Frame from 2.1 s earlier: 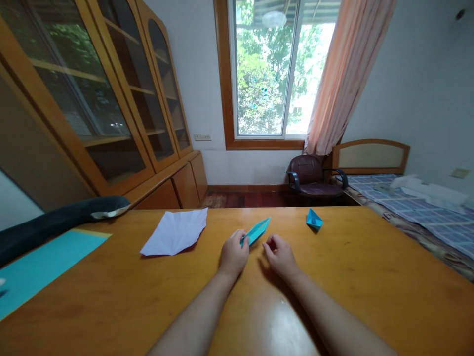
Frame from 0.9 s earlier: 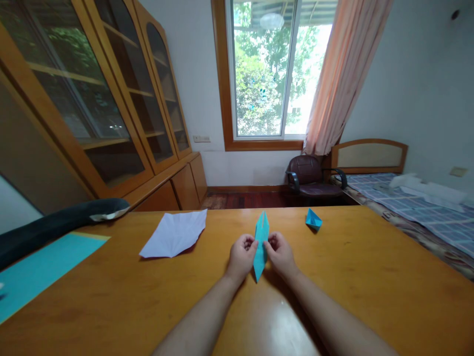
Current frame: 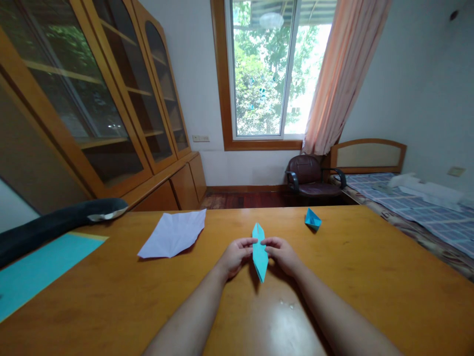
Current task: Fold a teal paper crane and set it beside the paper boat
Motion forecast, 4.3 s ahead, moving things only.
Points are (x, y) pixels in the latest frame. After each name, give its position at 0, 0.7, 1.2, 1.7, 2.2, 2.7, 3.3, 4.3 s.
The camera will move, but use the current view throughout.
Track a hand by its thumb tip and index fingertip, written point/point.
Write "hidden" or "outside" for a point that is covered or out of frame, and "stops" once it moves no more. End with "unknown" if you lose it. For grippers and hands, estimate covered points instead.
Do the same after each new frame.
left hand: (257, 251)/(258, 242) (256, 251)/(257, 242) (256, 253)/(255, 244) (260, 252)/(255, 247) (262, 251)/(259, 250) (262, 248)/(261, 251) (261, 245)/(257, 247) (260, 244)/(251, 243)

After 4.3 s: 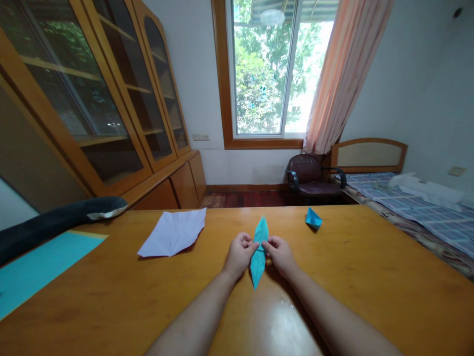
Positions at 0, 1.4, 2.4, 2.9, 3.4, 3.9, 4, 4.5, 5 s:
left hand: (260, 243)/(252, 243) (263, 251)/(261, 238) (263, 249)/(258, 237) (260, 248)/(255, 239) (261, 246)/(260, 242) (262, 250)/(257, 232) (263, 251)/(260, 239) (266, 255)/(262, 247) (263, 250)/(257, 246)

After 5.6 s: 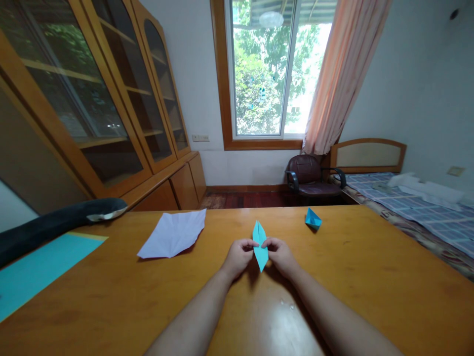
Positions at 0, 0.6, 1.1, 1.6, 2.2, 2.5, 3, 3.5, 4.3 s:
teal folded paper crane: (260, 245) (259, 234) (260, 235) (261, 243) (257, 245) (257, 246) (256, 242) (258, 241) (259, 240)
left hand: (263, 250)/(261, 247) (261, 246)/(261, 249) (260, 246)/(255, 248) (258, 245)/(257, 240) (250, 235)/(251, 236) (249, 236)/(252, 242) (243, 233)/(247, 233) (251, 238)/(251, 235) (252, 241)/(252, 238)
right hand: (260, 253)/(262, 249) (260, 246)/(264, 253) (259, 245)/(268, 249) (260, 246)/(263, 239) (262, 243)/(265, 247) (262, 243)/(265, 247) (264, 240)/(266, 245) (265, 239)/(267, 243) (266, 239)/(265, 240)

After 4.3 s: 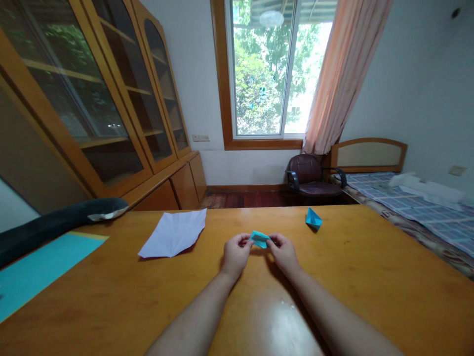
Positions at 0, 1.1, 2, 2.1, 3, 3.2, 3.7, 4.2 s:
left hand: (253, 241)/(252, 237) (259, 246)/(261, 244) (262, 246)/(265, 244) (262, 246)/(265, 244) (261, 244)/(262, 247) (260, 244)/(261, 248) (260, 242)/(255, 245) (261, 241)/(259, 238)
right hand: (267, 239)/(265, 239) (261, 248)/(262, 243) (262, 246)/(264, 246) (262, 246)/(263, 247) (260, 245)/(265, 248) (259, 244)/(266, 249) (259, 242)/(267, 247) (261, 242)/(269, 246)

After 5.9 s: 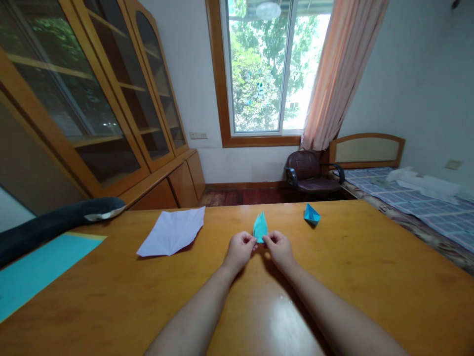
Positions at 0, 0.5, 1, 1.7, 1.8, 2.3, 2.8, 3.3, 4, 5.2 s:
teal folded paper crane: (261, 229) (260, 231) (258, 232) (252, 237) (251, 237) (251, 237) (251, 236) (252, 235) (254, 234) (259, 229)
left hand: (257, 239)/(255, 243) (257, 236)/(253, 230) (257, 237)/(252, 238) (260, 246)/(258, 231) (259, 245)/(256, 231) (260, 244)/(258, 230) (259, 241)/(256, 228) (256, 239)/(255, 226) (252, 238)/(242, 222) (257, 240)/(257, 238)
right hand: (263, 236)/(266, 244) (260, 238)/(268, 239) (259, 241)/(267, 241) (260, 238)/(261, 239) (260, 237)/(262, 244) (260, 238)/(263, 246) (258, 238)/(260, 247) (256, 239)/(258, 248) (256, 244)/(257, 241) (261, 238)/(264, 239)

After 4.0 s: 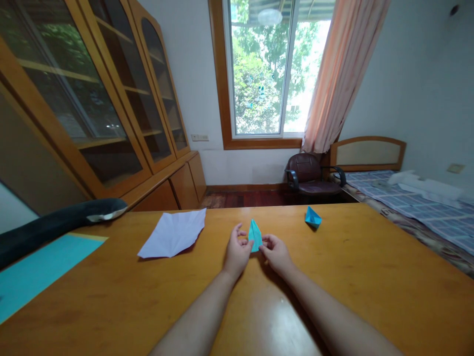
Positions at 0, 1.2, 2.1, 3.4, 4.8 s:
left hand: (253, 240)/(243, 225) (258, 243)/(258, 240) (257, 241)/(257, 248) (262, 242)/(261, 247) (255, 237)/(258, 238)

